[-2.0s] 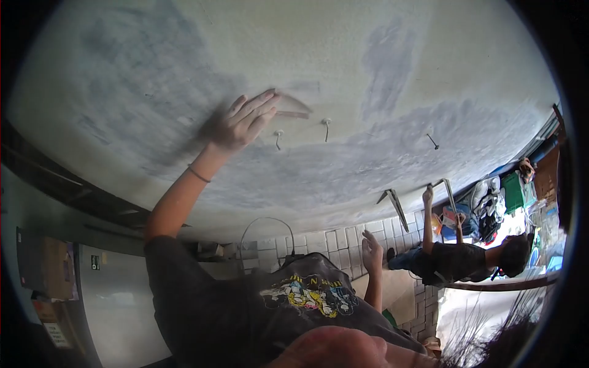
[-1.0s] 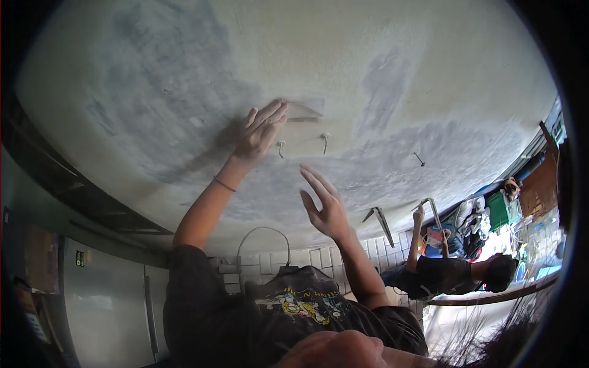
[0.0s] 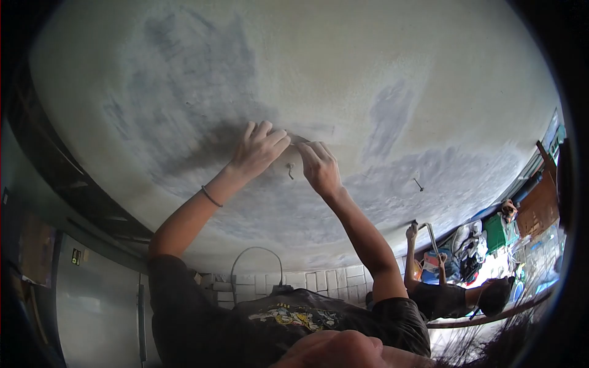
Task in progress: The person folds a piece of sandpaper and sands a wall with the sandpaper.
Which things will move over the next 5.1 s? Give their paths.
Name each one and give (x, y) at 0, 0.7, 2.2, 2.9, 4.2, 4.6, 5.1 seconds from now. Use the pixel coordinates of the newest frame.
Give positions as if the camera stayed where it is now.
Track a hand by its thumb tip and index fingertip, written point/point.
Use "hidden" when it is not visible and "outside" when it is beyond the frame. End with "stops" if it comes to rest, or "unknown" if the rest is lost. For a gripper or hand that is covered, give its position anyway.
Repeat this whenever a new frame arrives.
folded piece of sandpaper: (293, 137) (274, 118) (278, 122) (300, 157) (279, 135) (288, 144) (296, 153)
left hand: (279, 143)/(284, 139) (262, 121)/(265, 119) (266, 123)/(267, 124) (289, 157)/(292, 156) (270, 137)/(273, 135) (276, 145)/(279, 142) (283, 151)/(286, 150)
right hand: (304, 156)/(299, 145) (291, 135)/(282, 125) (288, 137)/(285, 130) (304, 168)/(305, 164) (291, 147)/(290, 141) (295, 151)/(294, 146) (303, 160)/(303, 155)

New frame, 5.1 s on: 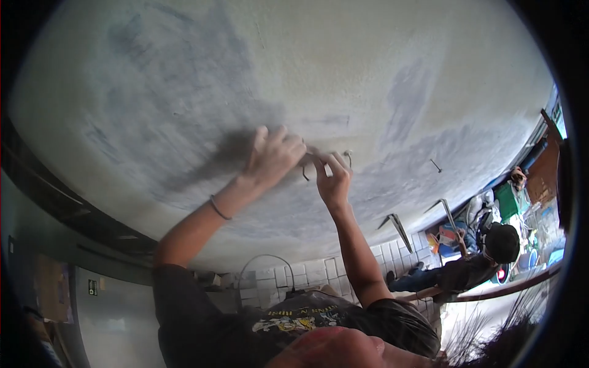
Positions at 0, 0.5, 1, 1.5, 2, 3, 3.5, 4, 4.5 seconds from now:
folded piece of sandpaper: (309, 150) (322, 145) (322, 149) (320, 153) (321, 136) (288, 154) (256, 214) (235, 265) (216, 264)
left hand: (294, 151)/(298, 149) (305, 140)/(306, 139) (306, 146)/(309, 143) (307, 149)/(309, 148) (306, 134)/(308, 131) (274, 158)/(275, 155) (253, 223)/(248, 219) (234, 279)/(232, 278) (216, 273)/(213, 272)
right hand: (318, 157)/(317, 151) (323, 154)/(323, 150) (323, 161)/(325, 153) (322, 163)/(323, 157) (329, 147)/(329, 142) (304, 188)/(299, 177) (346, 237)/(345, 232) (316, 243)/(316, 240) (252, 245)/(248, 242)

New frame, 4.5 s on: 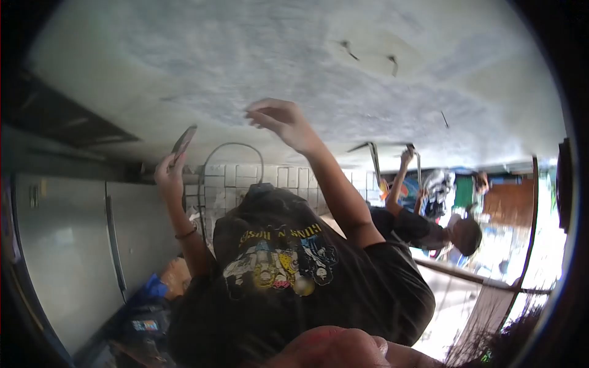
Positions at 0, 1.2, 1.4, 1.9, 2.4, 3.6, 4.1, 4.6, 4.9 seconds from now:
folded piece of sandpaper: (183, 144) hidden hidden (198, 147) (227, 123) (335, 48) (313, 73) (290, 87) (308, 96)
left hand: (181, 156)/(176, 155) (228, 174)/(222, 173) (238, 176)/(231, 175) (211, 164)/(205, 164) (220, 138)/(210, 136) (323, 60)/(314, 52) (301, 84)/(291, 78) (281, 100)/(270, 92) (296, 107)/(289, 99)
right hand: (254, 117)/(246, 113) (186, 84)/(171, 85) (219, 85)/(201, 84) (299, 59)/(229, 67) (356, 136)/(349, 132) (347, 157)/(345, 149) (336, 151)/(333, 143) (325, 157)/(321, 149) (331, 164)/(329, 157)

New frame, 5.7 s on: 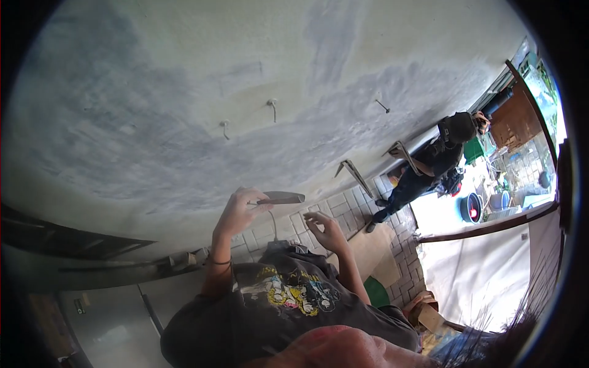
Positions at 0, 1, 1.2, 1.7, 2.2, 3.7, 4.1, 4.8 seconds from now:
folded piece of sandpaper: (279, 198) (304, 213) (311, 209) (336, 207) (381, 115) (295, 0) outside (285, 1)
left hand: (271, 206)/(266, 199) (298, 212)/(294, 206) (306, 212)/(305, 206) (245, 137)/(240, 140) (263, 139)/(253, 145) (260, 140)/(242, 146) (255, 130)/(243, 145) (256, 129)/(243, 144)
right hand: (308, 222)/(306, 215) (305, 221)/(297, 213) (310, 216)/(302, 210) (337, 208)/(333, 199) (379, 118)/(382, 102) (278, 11)/outside (267, 14)/outside (264, 20)/outside

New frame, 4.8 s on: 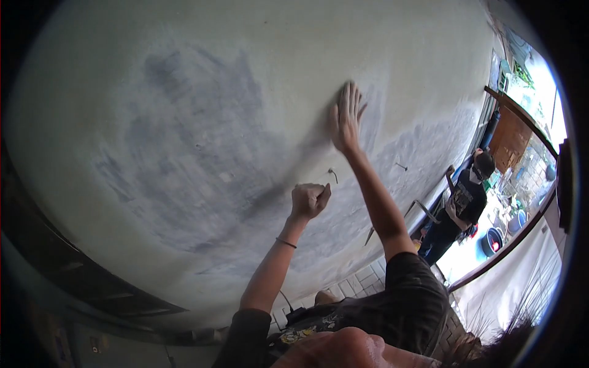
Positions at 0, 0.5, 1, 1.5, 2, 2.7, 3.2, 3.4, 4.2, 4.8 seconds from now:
folded piece of sandpaper: (344, 95) (345, 115) (340, 113) (340, 125) (341, 129) (341, 90) (340, 90) (346, 60) (341, 100) (341, 73)
right hand: (332, 108)/(349, 87) (336, 127)/(349, 105) (329, 120)/(343, 99) (329, 134)/(344, 114) (330, 143)/(344, 123) (332, 101)/(343, 78) (334, 106)/(341, 82) (336, 75)/(348, 53) (334, 114)/(342, 92) (336, 90)/(342, 70)

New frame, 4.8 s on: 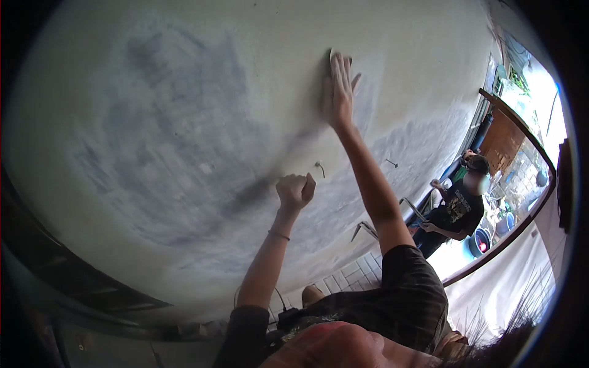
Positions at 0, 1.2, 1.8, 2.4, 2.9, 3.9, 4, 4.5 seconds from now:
folded piece of sandpaper: (333, 63) (346, 45) (330, 58) (323, 77) (319, 72) (320, 45) (314, 82) (314, 94)
right hand: (327, 80)/(334, 59) (338, 65)/(345, 44) (323, 77)/(326, 56) (320, 96)/(322, 73) (312, 89)/(315, 65) (313, 63)/(320, 39) (310, 102)/(314, 78) (312, 113)/(315, 90)

